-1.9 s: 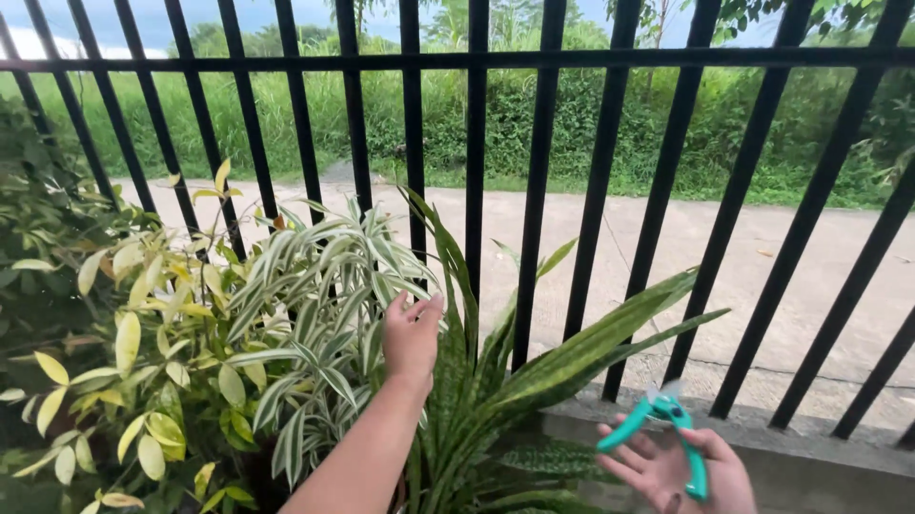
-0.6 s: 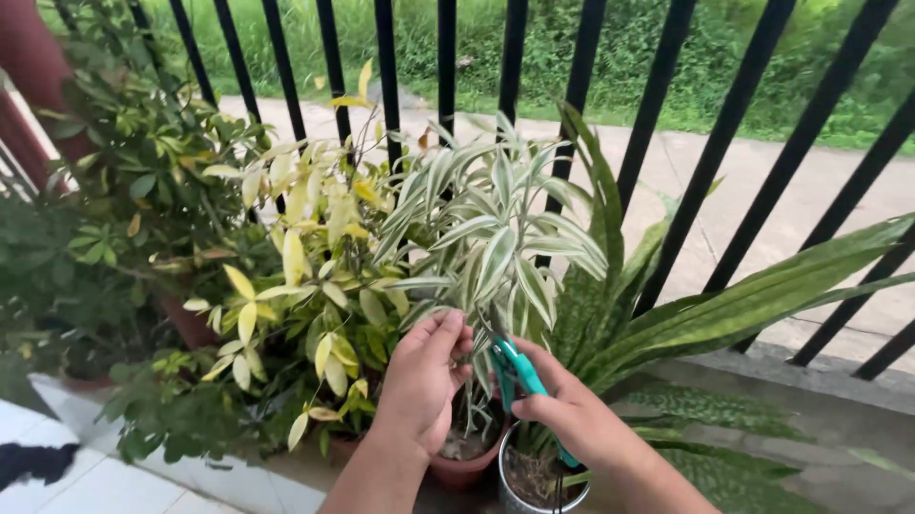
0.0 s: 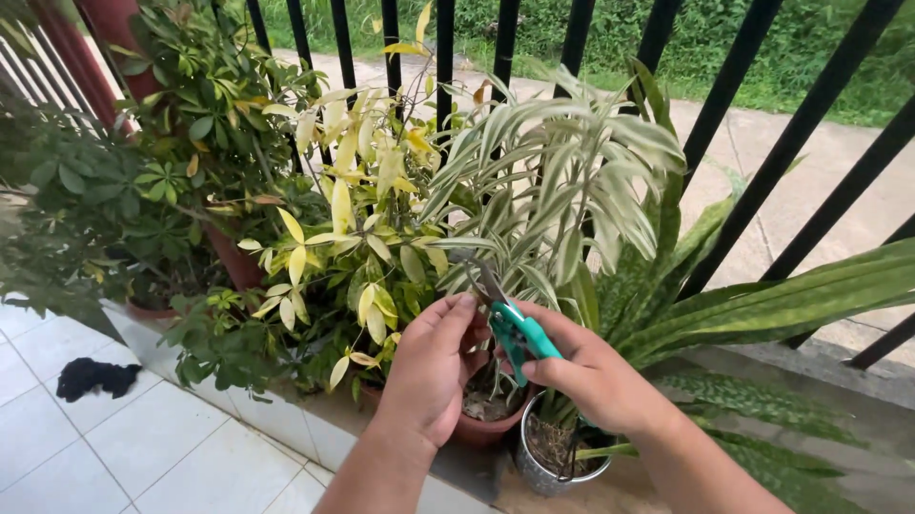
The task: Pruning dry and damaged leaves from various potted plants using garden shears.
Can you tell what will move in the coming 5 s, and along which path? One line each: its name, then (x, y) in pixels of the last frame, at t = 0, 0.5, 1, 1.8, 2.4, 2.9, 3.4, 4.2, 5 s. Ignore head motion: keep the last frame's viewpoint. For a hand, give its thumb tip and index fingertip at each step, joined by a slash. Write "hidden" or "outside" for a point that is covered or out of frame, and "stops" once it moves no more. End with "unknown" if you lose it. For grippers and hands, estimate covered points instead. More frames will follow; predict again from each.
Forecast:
teal-handled pruning shears: (515, 328) (592, 309) (753, 283) (775, 273) (736, 275) (735, 248) (723, 230) (719, 230) (738, 238)
left hand: (465, 302)/(475, 304) (500, 277)/(511, 280) (681, 240)/(655, 231) (699, 167)/(690, 167) (723, 185)/(672, 170) (741, 173)/(728, 177) (723, 185)/(719, 183) (716, 184)/(710, 183) (705, 197)/(689, 176)
right hand: (534, 373)/(506, 309) (606, 335)/(580, 286) (767, 299)/(733, 267) (798, 290)/(751, 255) (752, 294)/(719, 252) (742, 267)/(727, 224) (721, 259)/(722, 216) (715, 259)/(720, 215) (734, 263)/(736, 224)

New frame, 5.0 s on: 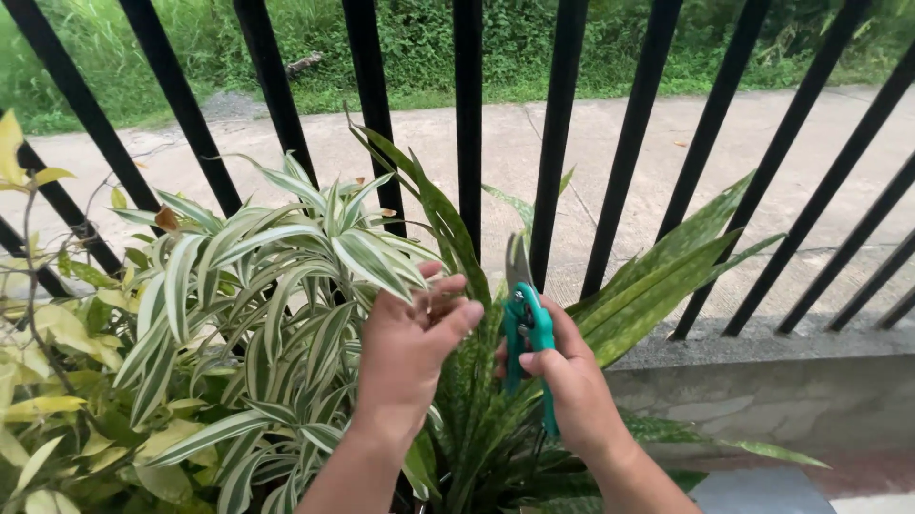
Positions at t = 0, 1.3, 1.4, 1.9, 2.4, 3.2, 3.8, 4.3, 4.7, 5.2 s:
teal-handled pruning shears: (528, 323) (526, 348) (523, 341) (515, 335) (518, 330) (545, 325) (554, 329) (556, 345) (562, 346) (519, 437)
left hand: (466, 303)/(444, 272) (469, 268)/(456, 261) (478, 274)/(463, 263) (485, 284)/(472, 269) (489, 287)/(477, 277) (456, 320)/(444, 306) (263, 196)/(268, 194) (376, 244)/(358, 240) (386, 259)/(386, 260) (367, 225)/(366, 214)
right hand: (531, 361)/(523, 300) (538, 397)/(518, 317) (533, 392)/(516, 313) (521, 386)/(509, 304) (520, 382)/(512, 307) (550, 369)/(541, 306) (569, 373)/(549, 305) (580, 387)/(542, 319) (589, 389)/(542, 321) (579, 498)/(481, 399)

